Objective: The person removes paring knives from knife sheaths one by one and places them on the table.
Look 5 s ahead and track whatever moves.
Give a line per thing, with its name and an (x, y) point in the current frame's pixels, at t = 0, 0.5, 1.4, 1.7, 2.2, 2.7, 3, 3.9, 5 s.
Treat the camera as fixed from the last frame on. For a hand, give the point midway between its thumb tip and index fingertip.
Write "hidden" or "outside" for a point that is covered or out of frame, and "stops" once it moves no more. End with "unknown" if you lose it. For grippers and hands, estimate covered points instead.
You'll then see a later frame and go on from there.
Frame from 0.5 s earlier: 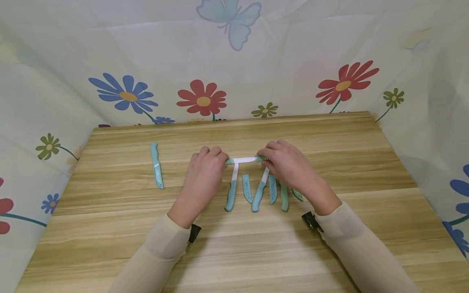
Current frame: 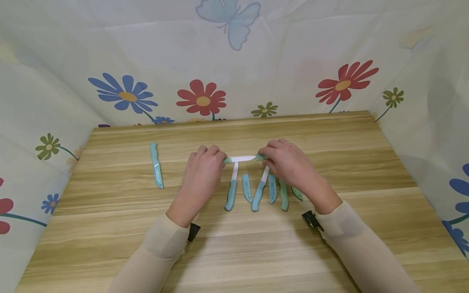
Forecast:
green-handled paring knife: (230, 160) (225, 159) (211, 160) (206, 162) (199, 166) (197, 171) (199, 174) (207, 181) (208, 184)
green knife sheath: (262, 157) (263, 157) (255, 159) (244, 165) (233, 167) (221, 175) (218, 183) (218, 194) (219, 193)
left hand: (220, 161) (217, 160) (203, 162) (199, 165) (194, 170) (193, 175) (195, 178) (200, 184) (206, 183)
right hand: (256, 159) (257, 158) (250, 161) (239, 164) (228, 164) (216, 167) (213, 172) (214, 178) (214, 174)

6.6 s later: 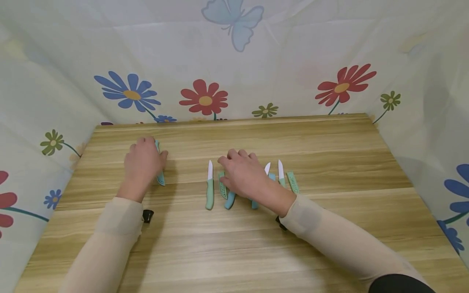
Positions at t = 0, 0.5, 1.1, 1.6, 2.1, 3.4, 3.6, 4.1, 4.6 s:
blue-handled paring knife: (158, 147) (157, 152) (159, 156) (158, 157) (158, 157) (164, 161) (163, 161) (166, 158) (176, 148)
blue knife sheath: (161, 178) (161, 178) (161, 178) (160, 173) (166, 172) (172, 171) (171, 171) (176, 167) (189, 158)
left hand: (157, 149) (153, 146) (155, 148) (153, 148) (152, 149) (154, 154) (155, 154) (158, 149) (165, 138)
right hand: (216, 171) (214, 171) (213, 171) (211, 171) (203, 173) (180, 177) (181, 176) (186, 174) (197, 165)

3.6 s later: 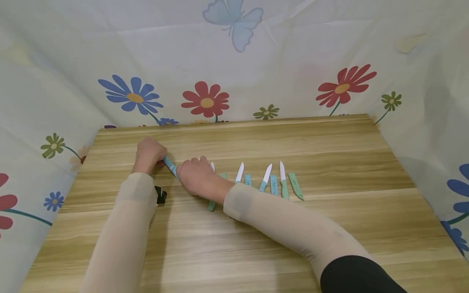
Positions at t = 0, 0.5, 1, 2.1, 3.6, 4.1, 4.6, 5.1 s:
blue-handled paring knife: (166, 160) (169, 157) (178, 149) (204, 145) (240, 155) stops
blue knife sheath: (174, 171) (178, 167) (191, 158) (221, 151) (258, 155) stops
left hand: (157, 156) (160, 151) (167, 140) (188, 137) (219, 153) (221, 154) (219, 152) (228, 149)
right hand: (183, 178) (188, 175) (199, 166) (227, 155) (261, 157) stops

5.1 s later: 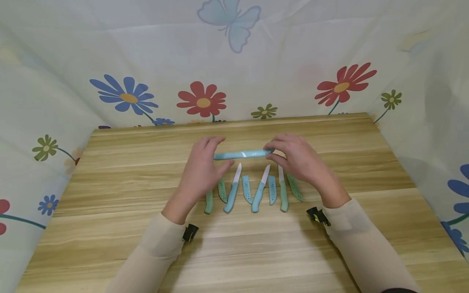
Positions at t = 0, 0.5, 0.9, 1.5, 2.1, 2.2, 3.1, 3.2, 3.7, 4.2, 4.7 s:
blue-handled paring knife: (239, 155) (239, 155) (239, 155) (240, 156) (245, 163) stops
blue knife sheath: (256, 153) (257, 154) (257, 153) (258, 155) (256, 163) stops
left hand: (225, 150) (233, 156) (232, 157) (232, 158) (235, 164) stops
right hand: (260, 154) (260, 155) (260, 155) (258, 155) (249, 163) stops

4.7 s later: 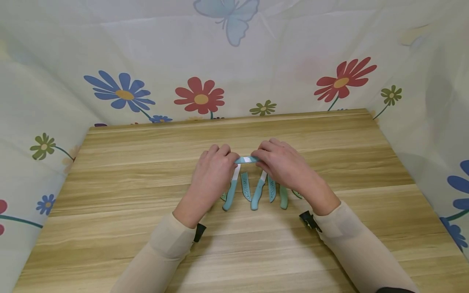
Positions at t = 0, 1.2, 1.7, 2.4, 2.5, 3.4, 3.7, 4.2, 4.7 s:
blue-handled paring knife: (241, 160) (240, 159) (239, 158) (237, 158) (237, 157) (236, 156) (235, 156) stops
blue knife sheath: (255, 160) (256, 158) (257, 157) (258, 156) (259, 157) (260, 155) stops
left hand: (232, 162) (231, 161) (230, 161) (228, 160) (228, 160) (226, 158) (225, 158) stops
right hand: (250, 161) (251, 160) (252, 159) (252, 158) (253, 158) (254, 157) (255, 156) stops

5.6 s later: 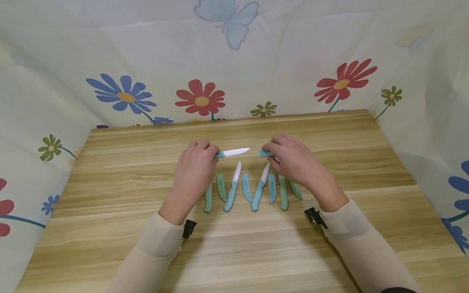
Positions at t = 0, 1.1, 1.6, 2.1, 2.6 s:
blue-handled paring knife: (222, 154) (188, 161) (174, 167) (174, 177) (179, 180)
blue knife sheath: (265, 153) (229, 159) (203, 168) hidden hidden
left hand: (214, 156) (181, 164) (170, 171) (170, 182) (173, 187)
right hand: (261, 155) (226, 162) (200, 168) (188, 173) (186, 177)

